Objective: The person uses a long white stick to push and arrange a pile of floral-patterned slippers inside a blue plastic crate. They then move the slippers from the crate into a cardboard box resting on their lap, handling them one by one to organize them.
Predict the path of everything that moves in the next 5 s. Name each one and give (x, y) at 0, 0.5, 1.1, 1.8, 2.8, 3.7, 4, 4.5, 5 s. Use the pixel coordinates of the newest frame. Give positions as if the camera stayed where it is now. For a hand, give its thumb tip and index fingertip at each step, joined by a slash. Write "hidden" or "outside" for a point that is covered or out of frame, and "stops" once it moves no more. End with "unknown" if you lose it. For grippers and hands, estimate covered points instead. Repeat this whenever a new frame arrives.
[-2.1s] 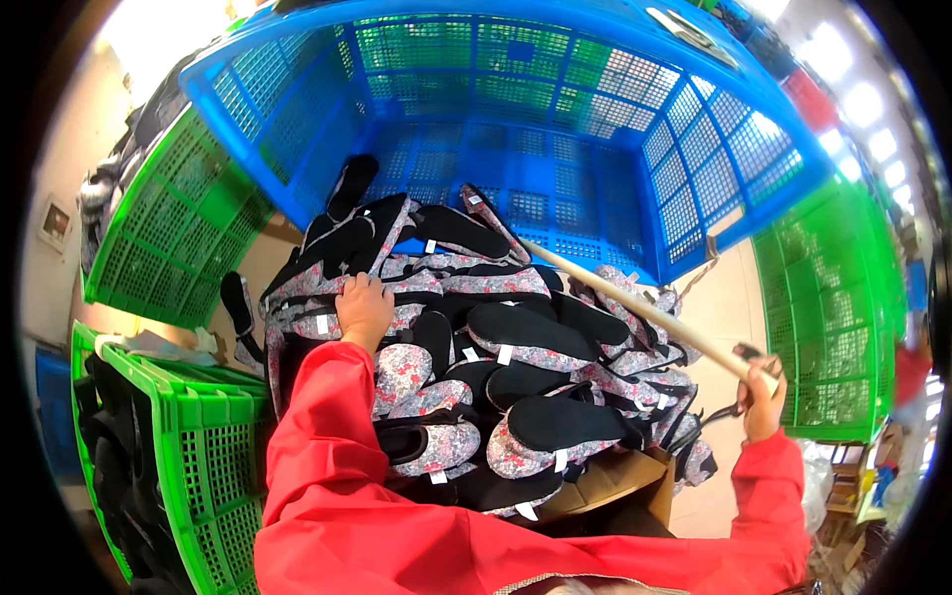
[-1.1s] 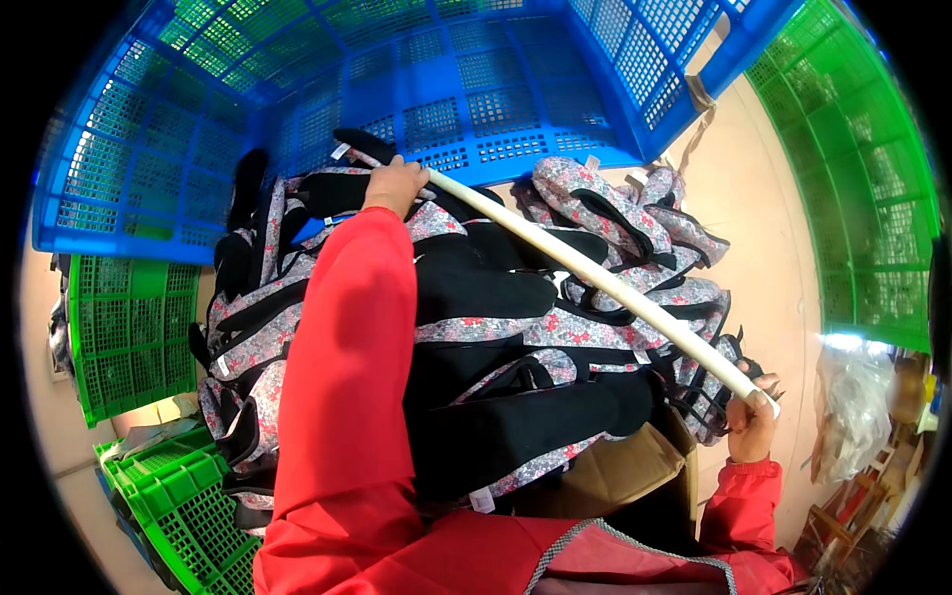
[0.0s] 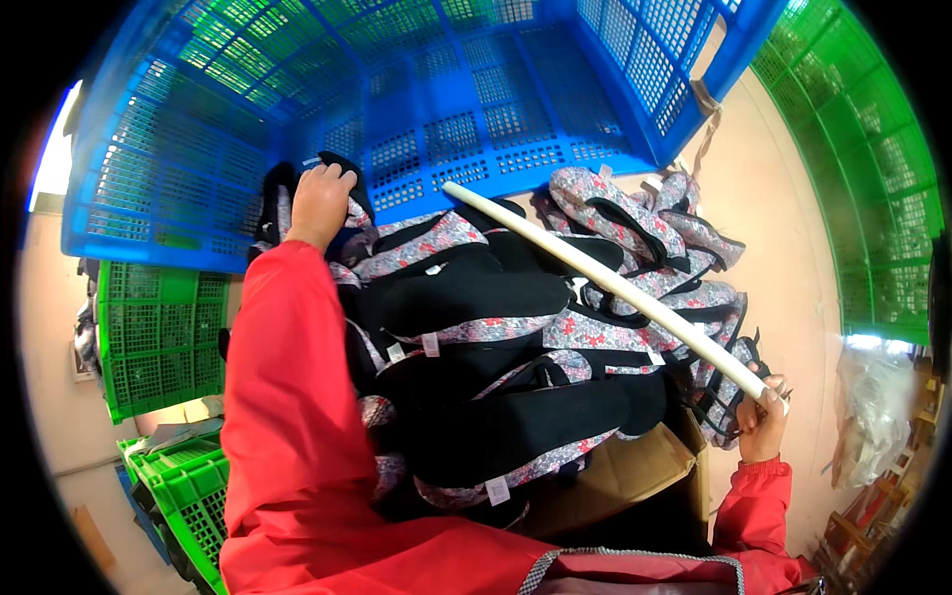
long white stick: (617, 286) (655, 284) (684, 308) (667, 311) (658, 319) (662, 316) (661, 310) (662, 300) (651, 295)
large blue plastic crate: (424, 82) (424, 82) (424, 82) (419, 86) (431, 107) (441, 115) stops
floral slipper with black sole: (345, 196) (314, 387) (315, 351) (318, 309) stops
small black snips with strap: (754, 379) (791, 374) (805, 402) (782, 415) (772, 470) (771, 482) (774, 469) (786, 459) (785, 436)
left hand: (344, 189)/(347, 186) (333, 396)/(350, 389) (436, 205)/(437, 194) (426, 214)/(416, 202) (416, 208)/(416, 197) (417, 204)/(418, 196) (420, 202)/(422, 192) (422, 201)/(426, 185) (419, 204)/(418, 183)
right hand: (774, 391)/(771, 384) (813, 387)/(808, 383) (818, 422)/(818, 417) (799, 428)/(795, 428) (780, 481)/(781, 458) (773, 484)/(767, 457) (776, 470)/(768, 447) (788, 451)/(778, 432) (787, 434)/(779, 414)

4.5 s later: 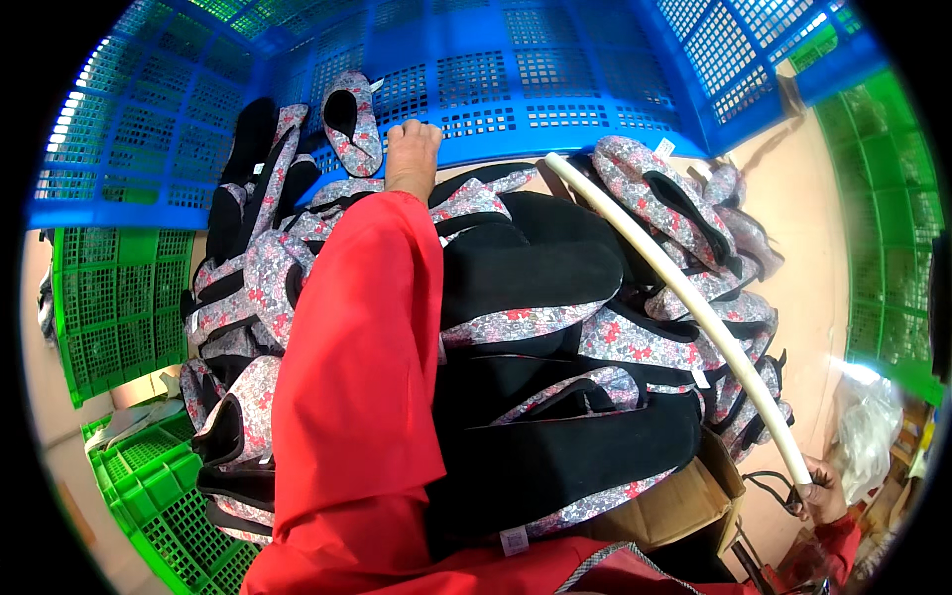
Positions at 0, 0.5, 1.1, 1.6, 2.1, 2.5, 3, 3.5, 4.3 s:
long white stick: (695, 302) (684, 294) (664, 276) (636, 239) (622, 237) (610, 247) (611, 242) (596, 244) (595, 249)
large blue plastic crate: (454, 52) (454, 59) (461, 62) (460, 60) (456, 61) (447, 54) (435, 64) (418, 66) (408, 39)
small black snips with strap: (800, 492) (804, 470) hidden hidden hidden hidden hidden hidden hidden
left hand: (419, 151)/(426, 132) (416, 154)/(416, 129) (420, 155)/(431, 122) (422, 149)/(439, 119) (424, 148)/(441, 118) (427, 152)/(441, 118) (426, 149)/(446, 118) (426, 144)/(444, 116) (398, 156)/(395, 153)
right hand: (806, 487)/(794, 461) (810, 470)/(798, 444) (757, 423)/(762, 385) (735, 354)/(733, 317) (716, 349)/(715, 311) (744, 378)/(739, 334) (724, 364)/(725, 325) (738, 379)/(730, 334) (771, 409)/(764, 365)

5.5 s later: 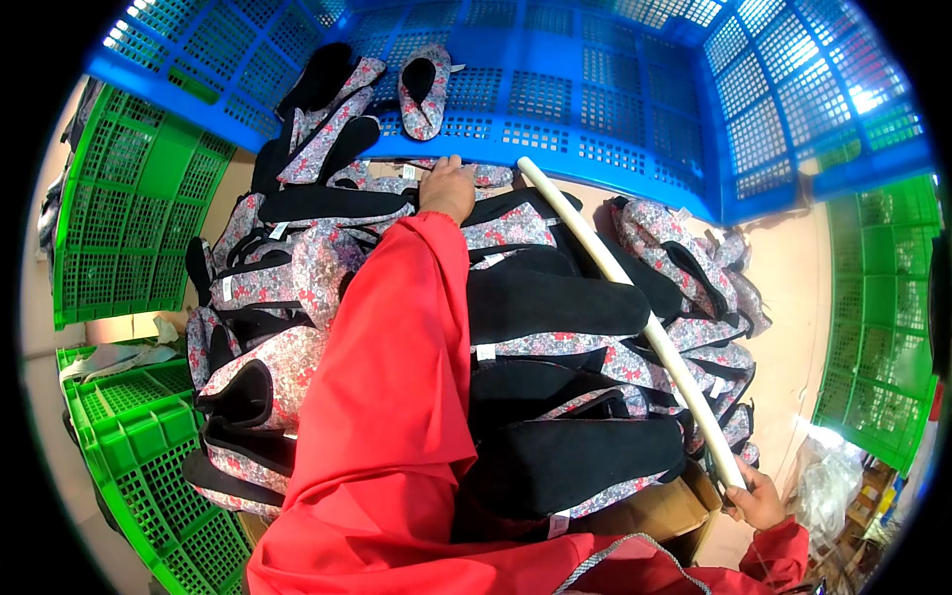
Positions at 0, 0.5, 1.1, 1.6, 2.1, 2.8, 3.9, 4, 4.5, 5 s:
long white stick: (649, 324) (721, 310) (615, 343) (609, 335) (606, 340) (618, 355) (469, 211) (464, 242) (527, 348) (293, 81)
floral slipper with black opening: (424, 92) (424, 92) (424, 92) (424, 92) (424, 92) (424, 92) (352, 111) (349, 139) (324, 168) (324, 168)
floral slipper with black sole: (470, 174) (470, 174) (482, 173) (481, 172) (481, 181) (404, 379) (474, 384) stops
small black snips with strap: (720, 479) (831, 481) hidden hidden hidden hidden hidden hidden hidden hidden
left hand: (463, 181)/(467, 174) (468, 181)/(468, 180) (469, 174)/(469, 168) (465, 173)/(464, 166) (466, 194)/(468, 190) (413, 416)/(418, 386) (465, 200)/(469, 173) (458, 220)/(459, 208) (474, 289)/(474, 269) (441, 303)/(430, 270)
right hand: (731, 490)/(729, 457) (835, 460)/(820, 447) (651, 534)/(655, 501) (642, 536)/(664, 504) (639, 532)/(662, 493) (670, 518)/(683, 476) (665, 399)/(612, 298) (675, 445)/(618, 331) (752, 544)/(734, 460) (477, 142)/(443, 68)

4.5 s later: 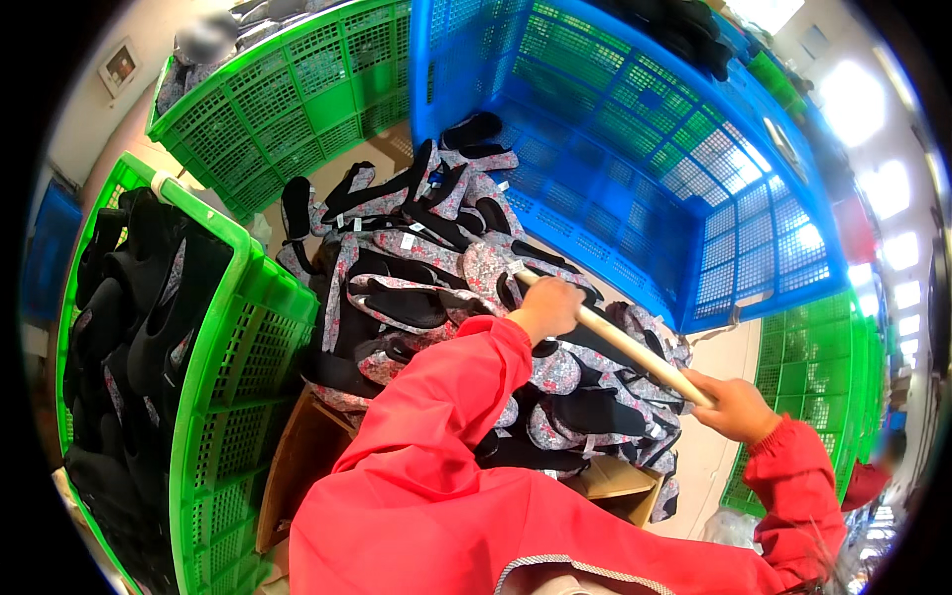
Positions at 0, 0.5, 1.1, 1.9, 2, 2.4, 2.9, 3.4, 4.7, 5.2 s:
long white stick: (610, 333) (557, 173) (532, 181) (553, 250) (552, 260) (553, 295) (584, 242) (536, 251) (560, 178) (534, 224)
black-soled slipper: (470, 131) (470, 131) (481, 155) (453, 188) (445, 192) (502, 158) (507, 140) (507, 140) (500, 138) hidden
left hand: (573, 311)/(575, 302) (533, 317)/(531, 297) (538, 296)/(524, 252) (552, 253)/(548, 246) (552, 261)/(548, 254) (552, 293)/(545, 284) (577, 235)/(577, 230) (519, 243)/(519, 236) (494, 270)/(490, 231) (503, 256)/(499, 205)
right hand: (701, 410)/(688, 370) (628, 254)/(624, 221) (590, 229)/(581, 210) (619, 310)/(595, 274) (627, 318)/(603, 281) (647, 378)/(622, 335) (651, 323)/(638, 284) (594, 306)/(576, 274) (600, 239)/(594, 215) (628, 282)/(612, 252)

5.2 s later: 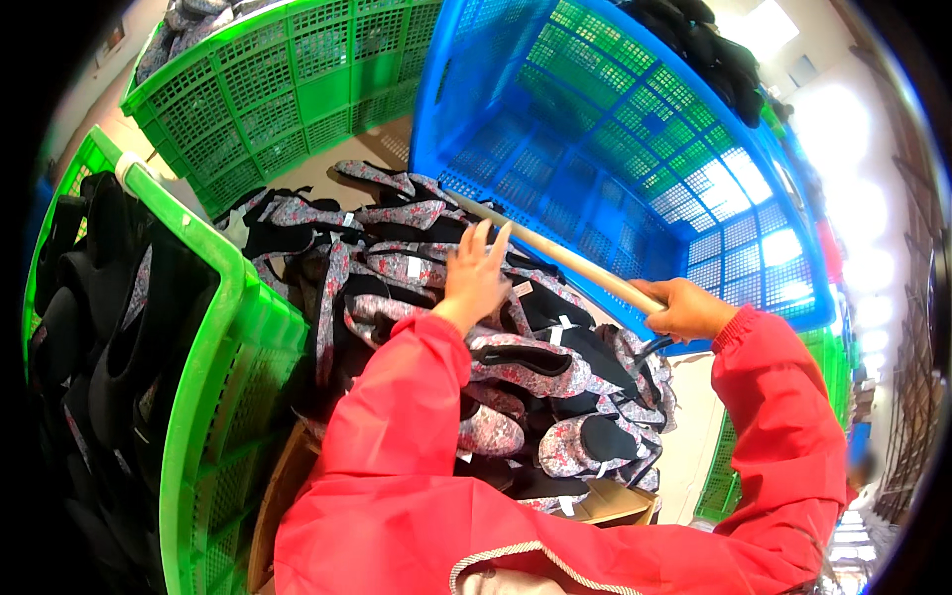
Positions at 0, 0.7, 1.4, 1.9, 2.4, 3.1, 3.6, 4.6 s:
long white stick: (553, 251) (537, 285) (570, 285) (551, 310) (579, 312) (570, 322) (580, 332) (512, 340)
left hand: (507, 279)/(509, 225) (510, 275)/(508, 271) (555, 281)/(552, 272) (528, 297)/(527, 291) (553, 301)/(550, 293) (539, 309)/(537, 299) (543, 315)/(541, 311) (513, 316)/(510, 305)
right hand: (651, 320)/(631, 285) (639, 355)/(611, 319) (659, 364)/(644, 333) (637, 390)/(617, 347) (658, 397)/(645, 363) (643, 390)/(627, 352) (643, 409)/(629, 374) (502, 436)/(521, 408)

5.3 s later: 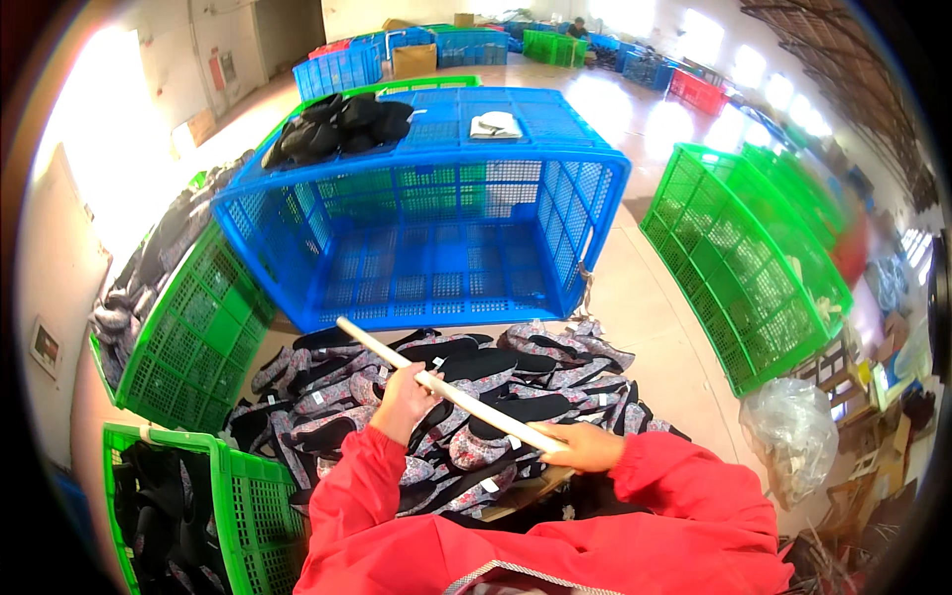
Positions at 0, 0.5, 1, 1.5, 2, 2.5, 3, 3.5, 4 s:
long white stick: (451, 393) (372, 590) outside outside (420, 577) (519, 551) hidden hidden hidden
large blue plastic crate: (431, 216) (431, 216) (431, 216) (431, 216) (431, 216) (431, 216) (432, 213) (418, 224) (461, 223)
small black snips with strap: hidden hidden (549, 535) (569, 527) (559, 519) (600, 307) (605, 146) (585, 152) (633, 168)
left hand: (421, 363)/(424, 366) (401, 577)/(375, 536) outside (351, 584)/(353, 579) (421, 552)/(423, 546) (440, 469)/(445, 453) (444, 387)/(449, 380) (398, 323)/(403, 307) (406, 176)/(408, 141)
right hand: (547, 455)/(531, 421) (591, 528)/(568, 516) (540, 526)/(525, 519) (565, 525)/(549, 515) (547, 527)/(530, 515) (581, 460)/(568, 449) (598, 172)/(597, 140) (576, 162)/(580, 148) (623, 174)/(627, 164)

